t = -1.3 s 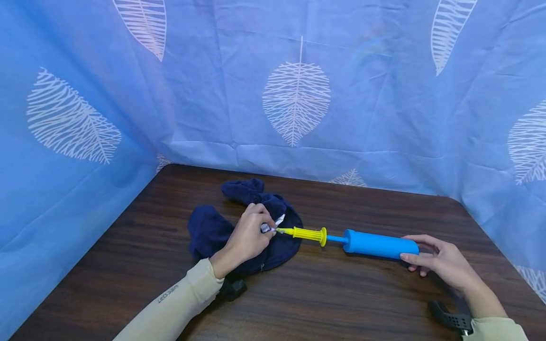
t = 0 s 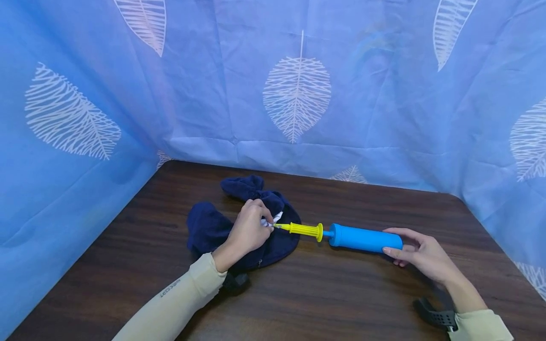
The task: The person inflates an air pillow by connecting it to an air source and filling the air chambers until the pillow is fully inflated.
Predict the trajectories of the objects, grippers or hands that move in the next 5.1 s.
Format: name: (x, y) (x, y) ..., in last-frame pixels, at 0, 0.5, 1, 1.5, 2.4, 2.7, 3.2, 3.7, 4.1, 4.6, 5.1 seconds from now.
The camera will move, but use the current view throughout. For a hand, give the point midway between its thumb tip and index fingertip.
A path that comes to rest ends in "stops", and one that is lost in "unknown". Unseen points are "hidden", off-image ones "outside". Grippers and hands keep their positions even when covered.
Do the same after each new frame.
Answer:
blue and yellow hand pump: (347, 237) (339, 237) (368, 242) (382, 244) (336, 235) (334, 236) (334, 236) (341, 237) (366, 240) (347, 236) (336, 236)
right hand: (390, 238) (381, 239) (414, 244) (426, 245) (378, 240) (376, 240) (375, 239) (385, 241) (411, 243) (391, 240) (380, 240)

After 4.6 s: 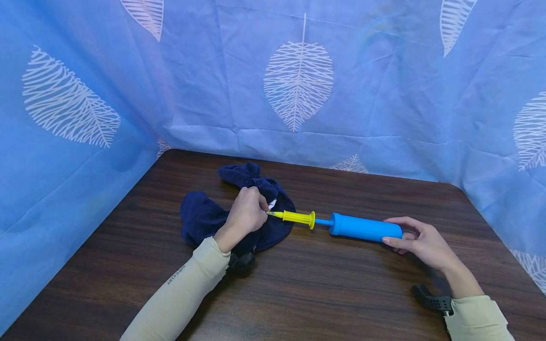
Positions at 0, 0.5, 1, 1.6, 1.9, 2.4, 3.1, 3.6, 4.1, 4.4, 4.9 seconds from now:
blue and yellow hand pump: (347, 225) (336, 225) (366, 229) (364, 230) (346, 225) (346, 228) (378, 232) (351, 223) (336, 223) (352, 225) (382, 231)
right hand: (391, 229) (379, 229) (412, 233) (408, 233) (390, 228) (391, 230) (423, 234) (394, 227) (378, 227) (396, 230) (427, 234)

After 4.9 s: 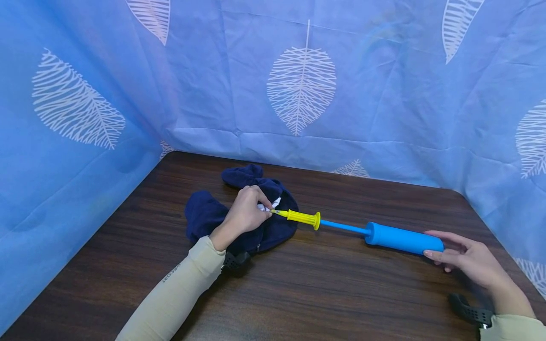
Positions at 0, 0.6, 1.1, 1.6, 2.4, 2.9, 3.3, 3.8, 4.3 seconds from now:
blue and yellow hand pump: (384, 236) (372, 233) (344, 227) (339, 229) (387, 237) (364, 228) (341, 225) (338, 225) (368, 231)
right hand: (429, 239) (416, 238) (385, 233) (383, 234) (432, 240) (407, 234) (385, 229) (381, 231) (412, 237)

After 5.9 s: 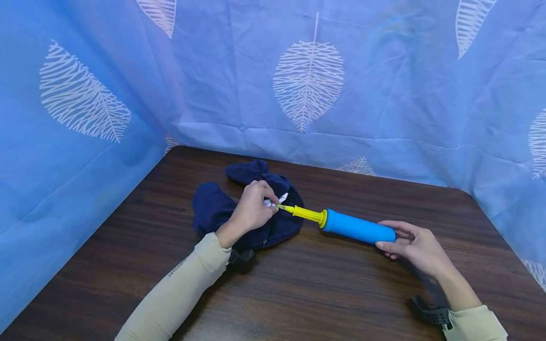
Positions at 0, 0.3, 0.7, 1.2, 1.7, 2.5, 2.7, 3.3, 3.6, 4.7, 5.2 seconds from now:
blue and yellow hand pump: (342, 224) (352, 225) (391, 234) (380, 231) (350, 224) (369, 227) (383, 231) (375, 228) (357, 225) (385, 232) (378, 230)
right hand: (385, 230) (399, 233) (436, 239) (425, 238) (393, 231) (414, 234) (429, 236) (419, 236) (400, 233) (431, 239) (424, 237)

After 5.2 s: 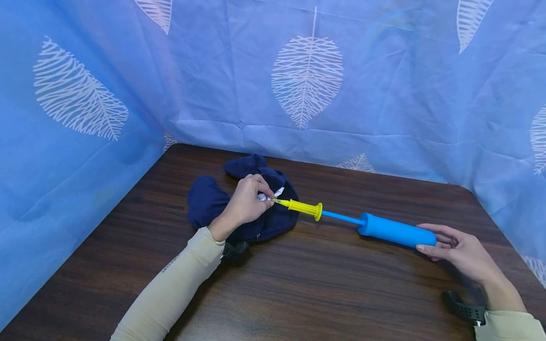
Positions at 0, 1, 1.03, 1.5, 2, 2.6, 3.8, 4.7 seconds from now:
blue and yellow hand pump: (378, 227) (343, 223) (344, 223) (381, 230) (383, 229) (348, 222) (393, 233) (346, 220)
right hand: (424, 235) (384, 228) (386, 228) (423, 235) (427, 235) (390, 229) (440, 237) (387, 226)

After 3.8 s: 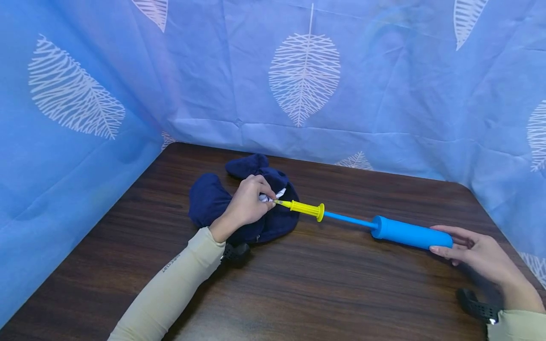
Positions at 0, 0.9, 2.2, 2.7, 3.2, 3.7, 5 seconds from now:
blue and yellow hand pump: (391, 230) (344, 218) (380, 226) (351, 220) (341, 218) (377, 225) (345, 219)
right hand: (437, 235) (385, 224) (424, 232) (392, 225) (382, 225) (421, 231) (386, 225)

